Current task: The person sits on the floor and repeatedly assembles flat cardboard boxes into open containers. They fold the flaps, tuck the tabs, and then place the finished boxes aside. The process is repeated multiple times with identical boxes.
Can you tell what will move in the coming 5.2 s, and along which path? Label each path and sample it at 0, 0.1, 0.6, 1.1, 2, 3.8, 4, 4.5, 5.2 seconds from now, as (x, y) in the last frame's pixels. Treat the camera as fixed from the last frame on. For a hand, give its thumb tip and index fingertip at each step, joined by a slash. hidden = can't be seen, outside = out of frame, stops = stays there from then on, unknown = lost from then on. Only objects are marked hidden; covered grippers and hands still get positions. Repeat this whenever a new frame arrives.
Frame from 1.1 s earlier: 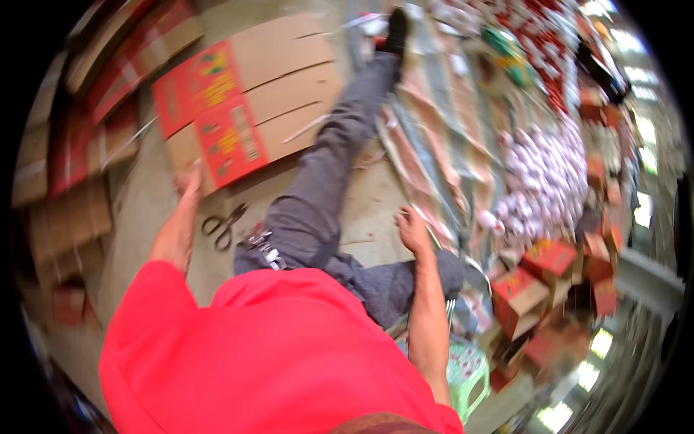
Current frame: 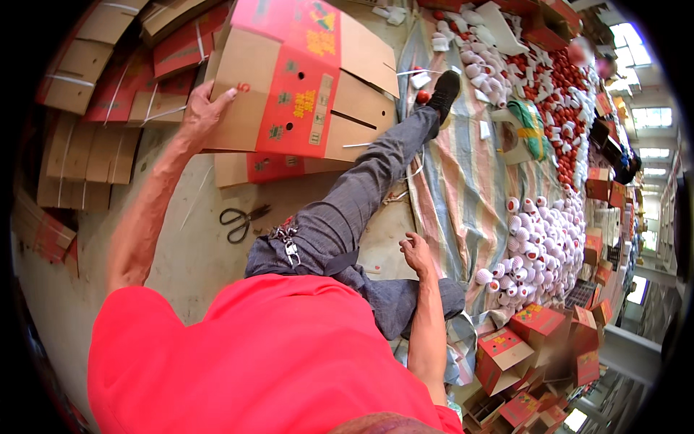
flat red and brown cardboard box: (304, 78) (317, 70) (465, 72) (498, 220) (472, 272) (441, 275) stops
left hand: (234, 93)/(238, 88) (258, 75)/(262, 67) (369, 95)/(380, 71) (438, 128)/(443, 135) (357, 107)/(375, 121) (388, 119)/(394, 134) (395, 120)/(394, 131) (389, 123)/(391, 135) (387, 127)/(386, 134)
right hand: (403, 240)/(407, 233) (405, 240)/(410, 232) (504, 221)/(499, 212) (550, 348)/(550, 333) (564, 330)/(558, 323) (372, 192)/(379, 188) (377, 190)/(386, 184) (374, 187)/(386, 179) (343, 200)/(353, 199)

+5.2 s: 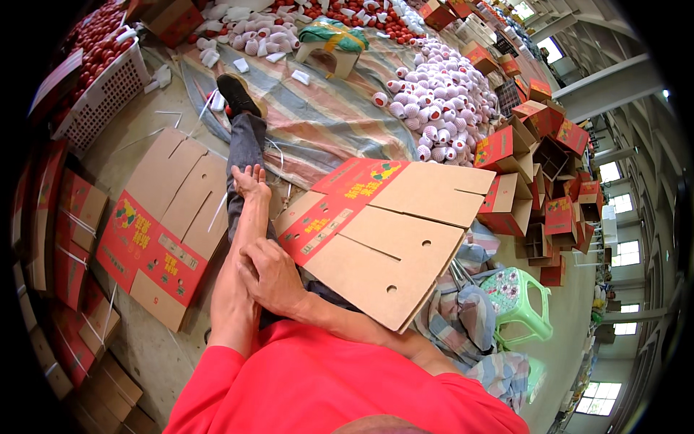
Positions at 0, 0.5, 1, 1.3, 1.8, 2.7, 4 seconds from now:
left hand: (231, 166)/(238, 170) (233, 164)/(242, 164) (234, 164)/(242, 165) (236, 163)/(243, 165) (243, 160)/(249, 163) (240, 162)/(244, 164) (247, 162)/(246, 164)
right hand: (241, 265)/(247, 256) (247, 264)/(253, 250) (251, 253)/(260, 240) (252, 263)/(258, 249) (255, 247)/(261, 236) (251, 249)/(258, 237) (252, 263)/(257, 255)

